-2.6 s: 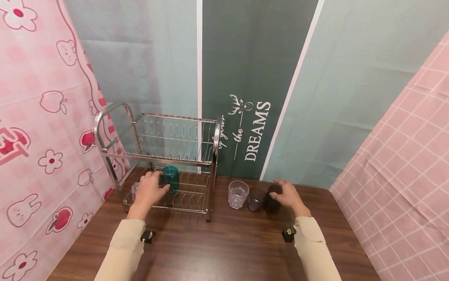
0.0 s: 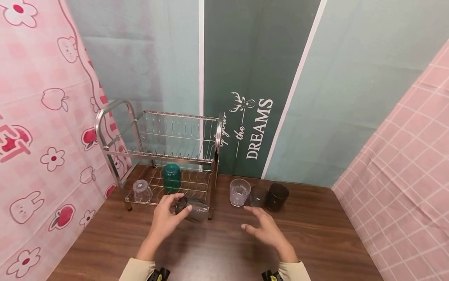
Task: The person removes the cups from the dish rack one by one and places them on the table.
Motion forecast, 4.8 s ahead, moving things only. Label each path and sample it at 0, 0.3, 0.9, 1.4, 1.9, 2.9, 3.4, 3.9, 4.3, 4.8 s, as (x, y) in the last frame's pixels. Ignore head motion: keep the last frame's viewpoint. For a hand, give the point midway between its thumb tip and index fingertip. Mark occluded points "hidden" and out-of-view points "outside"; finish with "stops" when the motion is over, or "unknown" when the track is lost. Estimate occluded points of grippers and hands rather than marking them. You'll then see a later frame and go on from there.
smoky gray glass tumbler: (192, 208) (198, 212) (206, 217) (213, 220) (216, 221) (235, 217) (238, 212) (239, 209) stops
left hand: (191, 203) (194, 206) (200, 212) (207, 215) (207, 216) (191, 206) (187, 200) (184, 192) (179, 185) (176, 179)
right hand: (248, 220) (241, 220) (232, 221) (229, 220) (229, 223) (240, 218) (242, 212) (243, 206) stops

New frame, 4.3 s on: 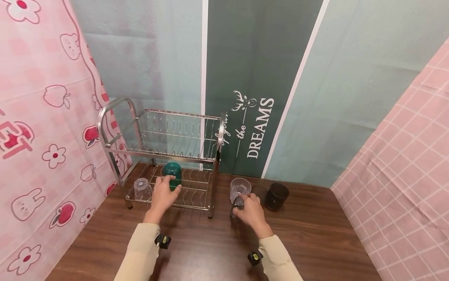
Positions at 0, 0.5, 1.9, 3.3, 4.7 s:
teal glass cup: (173, 175) (173, 174) (175, 174) (176, 182) (186, 200)
left hand: (180, 183) (178, 177) (180, 167) (182, 178) (185, 194)
right hand: (242, 205) (241, 204) (240, 206) (237, 215) (228, 222)

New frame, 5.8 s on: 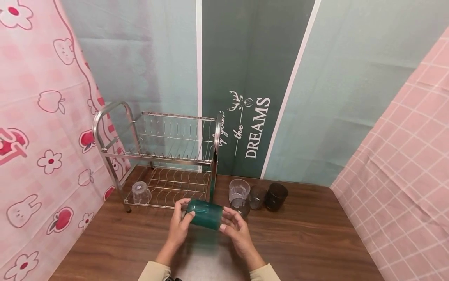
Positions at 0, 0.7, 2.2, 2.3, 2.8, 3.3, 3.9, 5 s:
teal glass cup: (206, 215) (213, 217) (240, 220) (242, 220) (251, 222) (257, 222) (260, 218) (256, 213)
left hand: (194, 209) (201, 210) (175, 207) (173, 206) (165, 199) (158, 193) (152, 191) (146, 189)
right hand: (227, 220) (230, 218) (251, 216) (253, 216) (259, 215) (263, 216) (266, 212) (260, 208)

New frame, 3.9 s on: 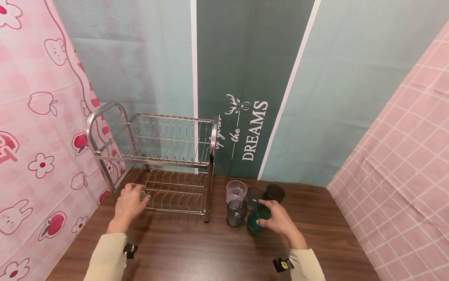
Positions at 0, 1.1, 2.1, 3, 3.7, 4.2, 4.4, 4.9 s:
small clear glass: (136, 194) (136, 194) (138, 192) (146, 193) (165, 202) (177, 210) (179, 212) (189, 215)
left hand: (147, 194) (142, 192) (142, 190) (148, 191) (168, 199) (181, 207) (184, 208) (191, 212)
right hand: (263, 213) (257, 209) (257, 204) (257, 216) (252, 223) (246, 228) (243, 229) (236, 228)

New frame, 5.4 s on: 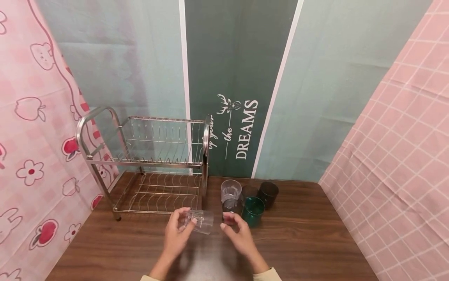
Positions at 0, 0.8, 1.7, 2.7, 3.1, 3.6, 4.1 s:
small clear glass: (200, 221) (210, 226) (228, 227) (257, 233) (267, 228) (271, 220) (270, 214)
left hand: (196, 218) (204, 223) (220, 229) (232, 229) (235, 225) (239, 219) (242, 216)
right hand: (226, 222) (224, 223) (241, 222) (265, 227) (272, 225) (275, 217) (274, 211)

